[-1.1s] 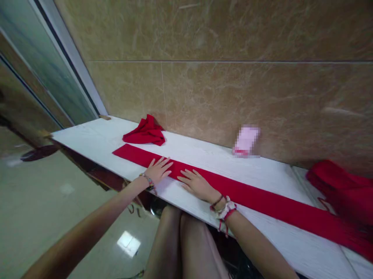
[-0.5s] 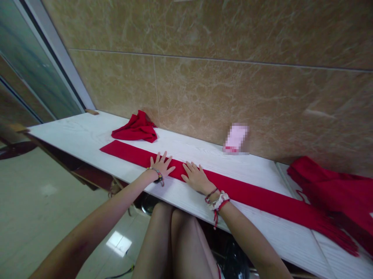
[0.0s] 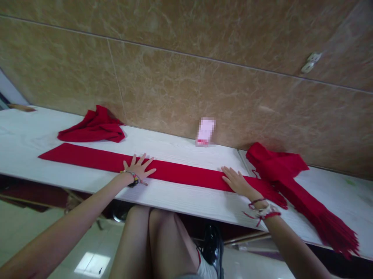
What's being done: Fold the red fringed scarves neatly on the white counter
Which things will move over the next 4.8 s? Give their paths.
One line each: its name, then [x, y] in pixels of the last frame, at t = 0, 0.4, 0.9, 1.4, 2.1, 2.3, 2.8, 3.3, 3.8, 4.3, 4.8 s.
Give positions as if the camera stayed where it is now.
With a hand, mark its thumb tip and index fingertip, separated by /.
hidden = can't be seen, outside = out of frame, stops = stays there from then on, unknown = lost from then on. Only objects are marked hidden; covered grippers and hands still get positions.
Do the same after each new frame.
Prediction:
red fringed scarf: [178, 174] [183, 174] [190, 175] [195, 172] [152, 165] [151, 164] [169, 162] [235, 143] [162, 162] [168, 165] [160, 161]
right hand: [225, 179]/[219, 171] [235, 180]/[232, 176] [238, 177]/[238, 177] [236, 169]/[237, 171] [202, 163]/[196, 156] [202, 163]/[197, 159] [191, 159]/[188, 160] [263, 126]/[263, 131] [189, 161]/[186, 155] [213, 175]/[211, 169] [226, 160]/[227, 161]

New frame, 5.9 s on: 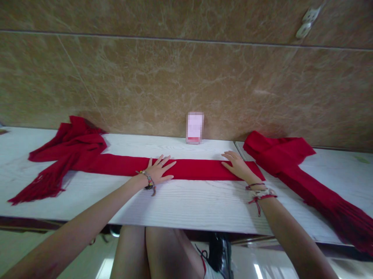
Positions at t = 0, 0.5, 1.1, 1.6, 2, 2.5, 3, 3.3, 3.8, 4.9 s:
red fringed scarf: [137, 167] [140, 166] [141, 167] [139, 168] [154, 169] [147, 169] [123, 166] [127, 168] stops
left hand: [171, 176]/[175, 162] [184, 178]/[189, 165] [182, 180]/[193, 175] [179, 183]/[186, 173] [143, 179]/[149, 167] [102, 173]/[103, 159] unknown
right hand: [222, 162]/[219, 156] [221, 175]/[209, 171] [223, 182]/[216, 182] [215, 171]/[208, 168] [210, 180]/[203, 170] [168, 176]/[162, 166] [137, 179]/[131, 173] [137, 178]/[130, 173] [144, 175]/[131, 173] [142, 172]/[132, 170]

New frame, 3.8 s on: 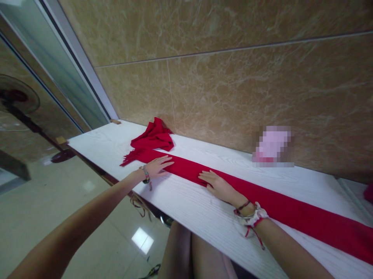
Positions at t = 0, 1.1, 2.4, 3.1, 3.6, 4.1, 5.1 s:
red fringed scarf: [191, 171] [193, 172] [219, 183] [207, 179] [197, 176] [196, 177] [208, 170]
left hand: [167, 171]/[172, 163] [167, 170]/[179, 165] [214, 184]/[213, 169] [203, 183]/[202, 167] [188, 172]/[189, 161] [241, 220]/[250, 204] [262, 186]/[266, 182]
right hand: [207, 185]/[196, 178] [208, 182]/[199, 176] [234, 196]/[232, 181] [362, 247]/[335, 229] [333, 231]/[321, 211] [326, 228]/[318, 213] [281, 219]/[292, 231]

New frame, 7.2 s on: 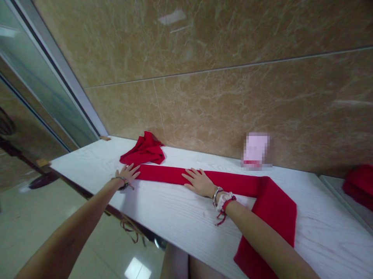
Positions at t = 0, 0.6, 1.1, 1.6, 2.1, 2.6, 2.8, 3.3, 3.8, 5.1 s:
red fringed scarf: [178, 176] [180, 176] [203, 183] [253, 213] [252, 217] [256, 213] [253, 211] [250, 207] [249, 205] [245, 197]
left hand: [138, 177]/[140, 168] [146, 174]/[148, 167] [162, 162]/[167, 156] [235, 196]/[241, 200] [246, 191]/[244, 193] [258, 191]/[261, 191] [249, 184]/[251, 185] [238, 197]/[240, 187] [236, 195]/[240, 190] [216, 177]/[214, 166]
right hand: [184, 185]/[181, 175] [184, 185]/[181, 175] [237, 203]/[228, 201] [262, 215]/[254, 215] [278, 211]/[269, 213] [272, 194]/[268, 193] [267, 195]/[264, 192] [293, 200]/[289, 203] [266, 210]/[270, 218] [272, 211]/[272, 211]

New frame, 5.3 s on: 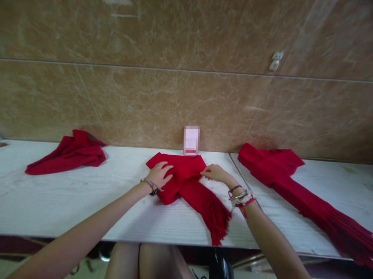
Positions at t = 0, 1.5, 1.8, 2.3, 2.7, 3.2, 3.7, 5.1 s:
red fringed scarf: [185, 180] [185, 187] [191, 187] [194, 189] [199, 192] [195, 185] [189, 189] [187, 181]
left hand: [170, 177]/[173, 168] [169, 186]/[170, 180] [169, 186]/[171, 180] [159, 169]/[169, 165] [165, 187]/[171, 181] [167, 180]/[161, 181] [171, 195]/[177, 176] [158, 186]/[169, 177]
right hand: [200, 174]/[203, 178] [193, 197]/[192, 179] [217, 199]/[208, 186] [220, 201]/[212, 186] [231, 188]/[223, 179] [191, 229]/[184, 197] [190, 198]/[188, 178] [190, 199]/[180, 191]

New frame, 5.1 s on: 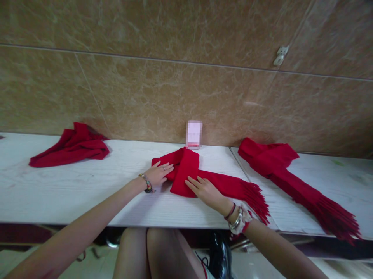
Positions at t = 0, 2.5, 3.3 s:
left hand: [163, 178]/[174, 170] [173, 186]/[176, 186] [174, 180]/[176, 167]
right hand: [195, 189]/[185, 182] [198, 153]/[199, 152] [200, 181]/[195, 167]

